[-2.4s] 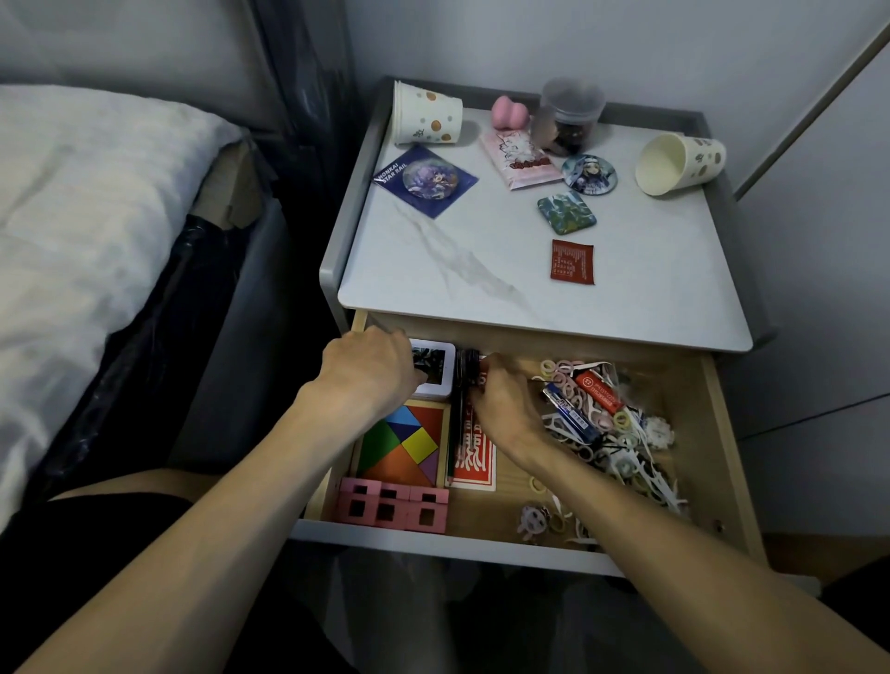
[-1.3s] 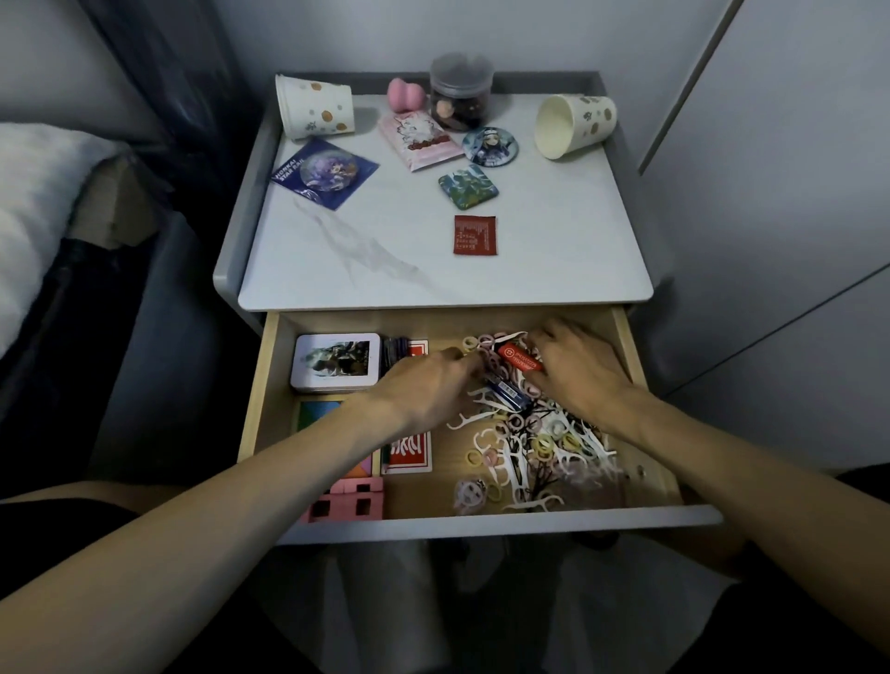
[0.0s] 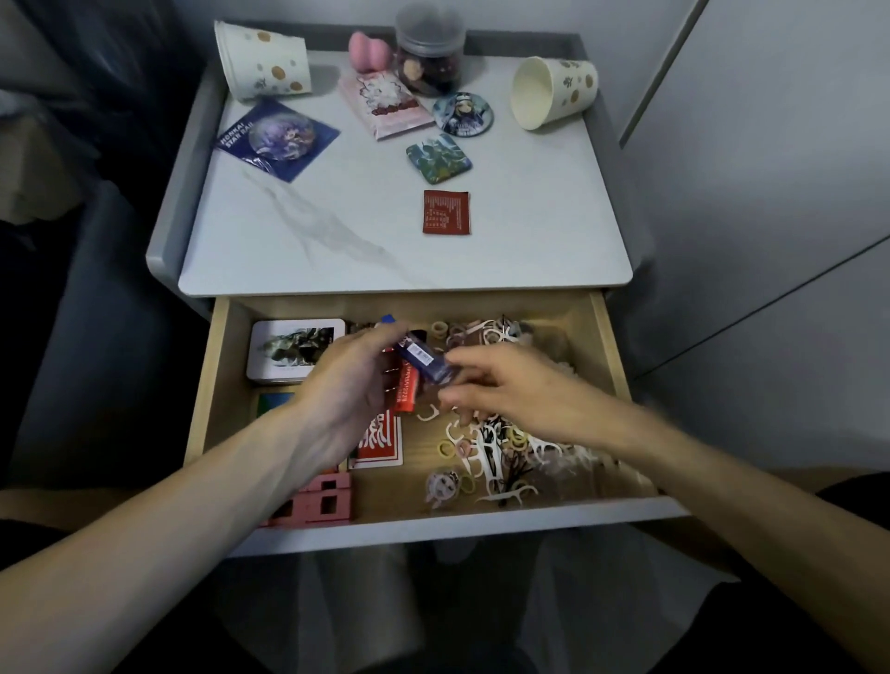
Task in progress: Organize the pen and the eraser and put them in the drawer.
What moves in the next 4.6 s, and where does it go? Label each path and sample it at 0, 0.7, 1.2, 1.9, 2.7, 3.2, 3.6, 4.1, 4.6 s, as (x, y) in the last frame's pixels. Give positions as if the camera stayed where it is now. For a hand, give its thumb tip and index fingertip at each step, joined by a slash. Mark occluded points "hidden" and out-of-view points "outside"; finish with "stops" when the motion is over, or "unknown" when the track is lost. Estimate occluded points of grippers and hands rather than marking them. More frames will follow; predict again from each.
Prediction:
blue lighter: (420, 354) (369, 361) (375, 363) (364, 348) (366, 341) (306, 313) (318, 320) (325, 323) (353, 339)
red lighter: (407, 384) (389, 379) (394, 379) (379, 384) (349, 404) hidden hidden hidden (349, 403)
white lighter: hidden (506, 371) (503, 378) (499, 371) (415, 363) (362, 324) (368, 334) (374, 338) (402, 363)
pile of floss picks and hair ties: (503, 431) (503, 431) (503, 431) (503, 431) (503, 431) (499, 434) (502, 452) (503, 444) (489, 449)
left hand: (413, 324)/(425, 338) (393, 331)/(405, 340) (398, 336)/(408, 340) (410, 358)/(393, 348) (404, 349)/(394, 364) (354, 314)/(355, 335) (361, 325)/(362, 342) (368, 330)/(368, 346) (400, 362)/(392, 371)
right hand: (443, 402)/(427, 390) (546, 338)/(524, 326) (522, 363)/(486, 365) (503, 375)/(498, 363) (428, 320)/(420, 325) (428, 388)/(438, 356) (457, 432)/(464, 421) (485, 377)/(483, 360) (400, 335)/(393, 334)

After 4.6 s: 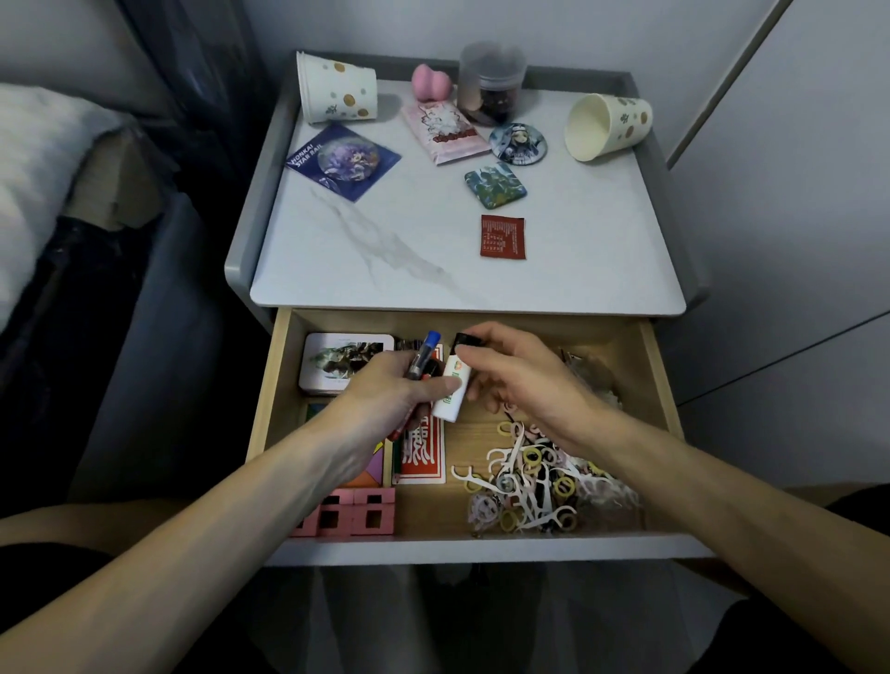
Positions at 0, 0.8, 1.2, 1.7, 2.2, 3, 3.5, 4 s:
blue lighter: (423, 356) (443, 371) (480, 357) (449, 372) (432, 372) stops
red lighter: (406, 417) (448, 393) (411, 391) (367, 353) (371, 362) (418, 372) (461, 372) (449, 371)
white lighter: (455, 381) (451, 425) (414, 416) (387, 362) (391, 367) (424, 400) (402, 389) (405, 388)
left hand: (458, 380)/(448, 388) (474, 402)/(467, 372) (431, 402)/(423, 400) (398, 341)/(394, 336) (400, 358)/(390, 344) (418, 403)/(414, 374) (380, 391)/(392, 382) (381, 392)/(399, 369)
right hand: (459, 353)/(450, 352) (440, 369)/(437, 373) (491, 345)/(474, 349) (440, 371)/(438, 365) (431, 371)/(440, 381) (423, 364)/(420, 362) (451, 357)/(462, 357) (449, 368)/(457, 355)

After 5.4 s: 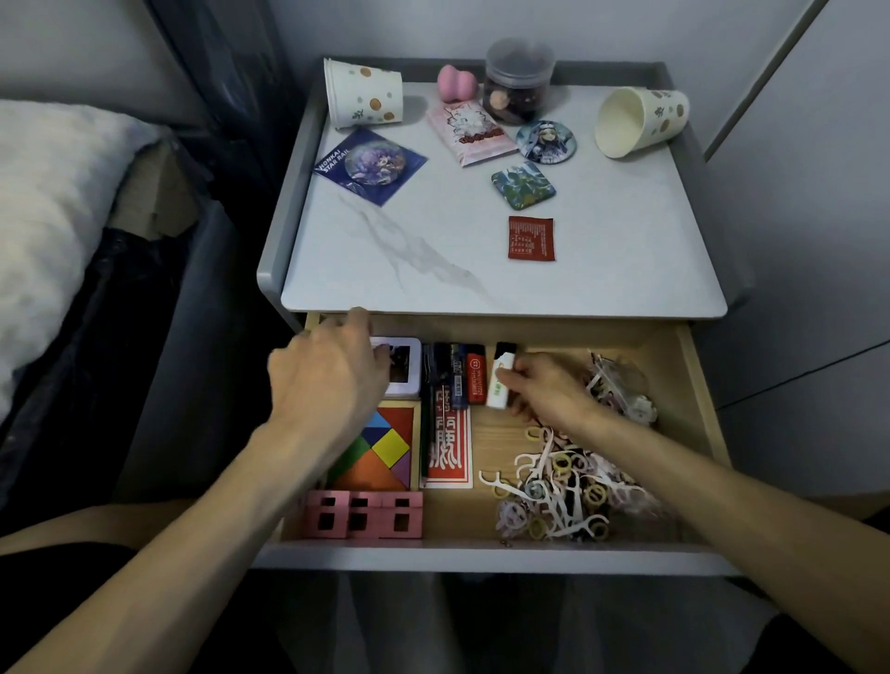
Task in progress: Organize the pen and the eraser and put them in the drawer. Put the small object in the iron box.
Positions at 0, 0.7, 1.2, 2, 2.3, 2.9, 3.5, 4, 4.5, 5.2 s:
pile of floss picks and hair ties: (570, 479) (570, 479) (570, 479) (589, 458) (553, 494) stops
white round trinket: hidden hidden hidden hidden (602, 441) (579, 451) (561, 444) (551, 433) (525, 413) (515, 412)
white speckled round trinket: hidden hidden hidden hidden hidden hidden (642, 412) (604, 407) (563, 401) (529, 405)
small lilac character charm: (512, 518) (512, 518) (512, 518) (539, 517) (544, 510) hidden hidden hidden hidden hidden
left hand: (377, 338)/(358, 330) (374, 364)/(349, 353) (489, 461)/(491, 444) (538, 520)/(551, 512) (547, 506)/(545, 502) (553, 452)/(569, 453) (557, 429)/(554, 445) (545, 417)/(544, 433) (524, 394)/(527, 411) (515, 393)/(518, 414)
right hand: (500, 373)/(495, 384) (492, 360)/(504, 381) (583, 478)/(566, 459) (599, 472)/(576, 430) (589, 461)/(600, 436) (570, 451)/(572, 447) (649, 384)/(632, 387) (643, 405)/(630, 395) (553, 400)/(546, 387) (511, 431)/(508, 359)

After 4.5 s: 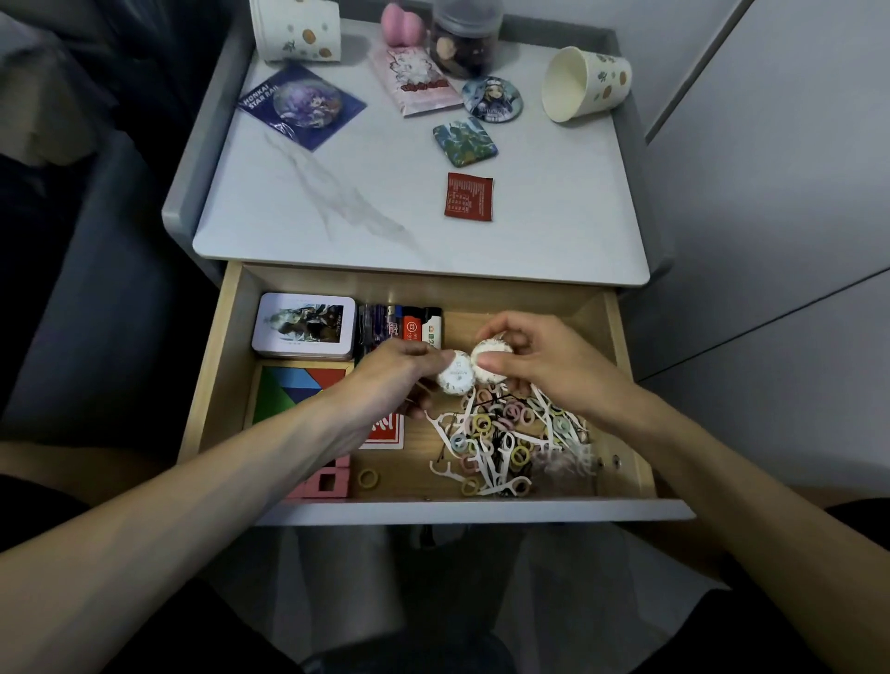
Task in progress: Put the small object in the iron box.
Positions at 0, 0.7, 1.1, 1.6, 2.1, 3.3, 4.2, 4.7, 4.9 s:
white round trinket: (455, 372) (443, 371) (435, 366) hidden hidden hidden hidden hidden hidden
white speckled round trinket: (489, 360) (456, 364) (446, 360) (427, 349) (334, 458) (313, 475) stops
small lilac character charm: hidden hidden hidden hidden (286, 309) (298, 319) (326, 392) (241, 474) (240, 475)
left hand: (453, 354)/(457, 371) (444, 351)/(445, 372) (431, 351)/(435, 366) (393, 329)/(400, 344) (293, 322)/(299, 302) (315, 336)/(315, 316) (299, 323)/(284, 289) (268, 320)/(250, 294) (270, 317)/(251, 290)
right hand: (481, 360)/(475, 347) (437, 389)/(439, 318) (423, 384)/(431, 328) (405, 371)/(408, 321) (333, 460)/(308, 442) (379, 469)/(363, 473) (327, 392)/(329, 385) (238, 466)/(242, 458) (233, 469)/(240, 451)

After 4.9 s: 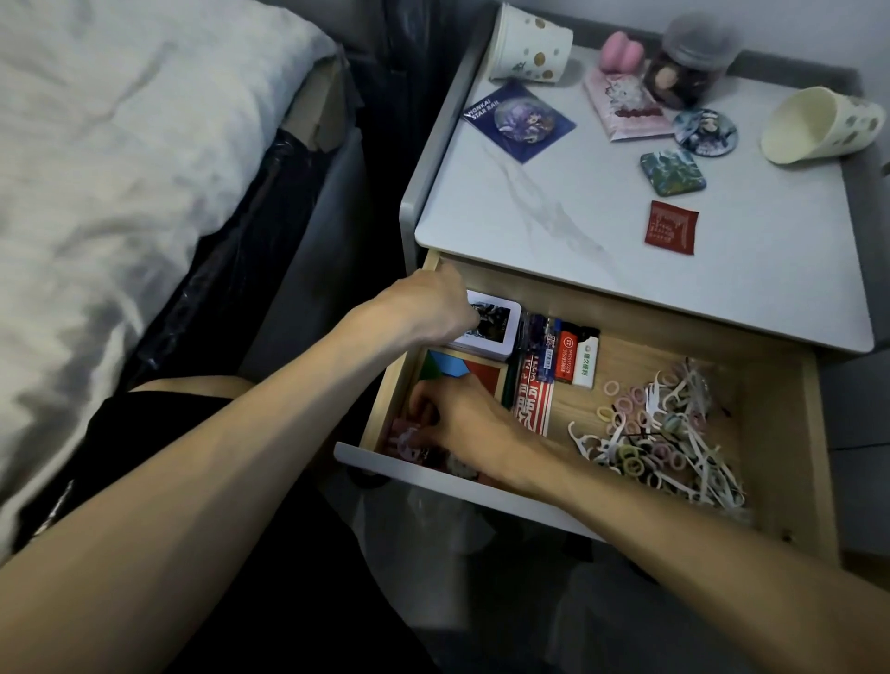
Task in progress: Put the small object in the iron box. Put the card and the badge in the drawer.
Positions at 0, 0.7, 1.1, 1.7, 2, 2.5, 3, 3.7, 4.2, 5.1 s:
round badge in blue packaging: (521, 120) (521, 120) (521, 120) (535, 126) (544, 155) (545, 179) (537, 246) (587, 317) (532, 252) (527, 230)
green square badge: (673, 172) (673, 172) (673, 172) (627, 201) (626, 207) (623, 199) (615, 210) (612, 273) (548, 199) (534, 150)
red and white square packet: (672, 228) (672, 228) (672, 228) (655, 241) (660, 242) (647, 210) (648, 210) (605, 280) (542, 206) (542, 183)
dotted paper cup: (530, 47) (530, 47) (530, 47) (530, 47) (530, 47) (530, 47) (530, 47) (530, 47) (579, 154) (554, 79)
left hand: (466, 309)/(447, 281) (464, 291)/(455, 285) (519, 197)/(515, 152) (545, 158)/(547, 139) (551, 166)/(517, 136) (572, 198)/(519, 127) (541, 245)/(551, 232) (621, 278)/(596, 299) (547, 206)/(536, 224) (547, 185)/(531, 206)
right hand: (404, 435)/(415, 421) (470, 379)/(460, 373) (630, 215)/(628, 194) (638, 250)/(651, 185) (637, 256)/(671, 210) (622, 220)/(644, 185) (626, 215)/(633, 208) (601, 256)/(580, 246) (586, 160)/(638, 97) (585, 145)/(581, 112)

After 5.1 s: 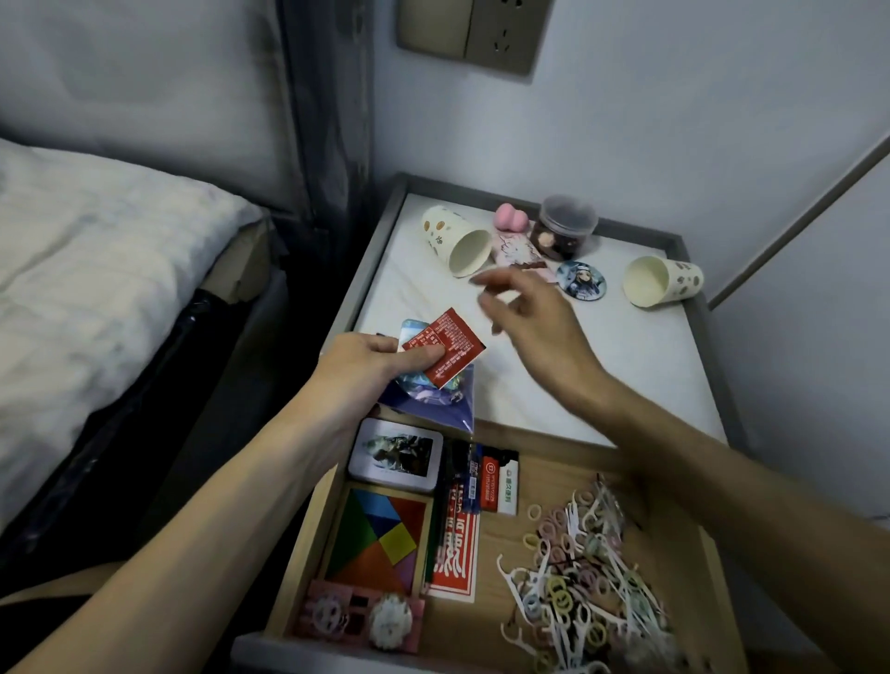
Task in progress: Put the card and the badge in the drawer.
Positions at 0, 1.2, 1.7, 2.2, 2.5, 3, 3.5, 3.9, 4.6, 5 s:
round badge in blue packaging: (434, 389) (479, 487) (396, 473) (289, 469) (305, 463) (314, 461) (318, 464) (344, 473) (456, 457) (422, 522)
green square badge: (424, 354) (488, 447) (473, 462) (374, 453) (369, 450) (382, 455) stops
red and white square packet: (445, 347) (523, 455) (501, 476) (401, 459) (397, 456) (438, 456) (416, 452) (418, 460) stops
left hand: (447, 353)/(437, 365) (495, 440)/(484, 454) (419, 447)/(417, 455) (307, 452)/(322, 447) (320, 445)/(331, 440) (330, 441)/(337, 439) (337, 442)/(343, 438) (350, 452)/(357, 434) (429, 476)/(436, 456) (378, 438)/(366, 434)
right hand: (480, 313)/(475, 284) (502, 444)/(516, 410) (489, 455)/(482, 458) (389, 444)/(394, 453) (385, 440)/(397, 452) (434, 451)/(436, 461) (409, 452)/(416, 483) (410, 454)/(425, 481) (479, 470)/(471, 473) (455, 529)/(454, 537)

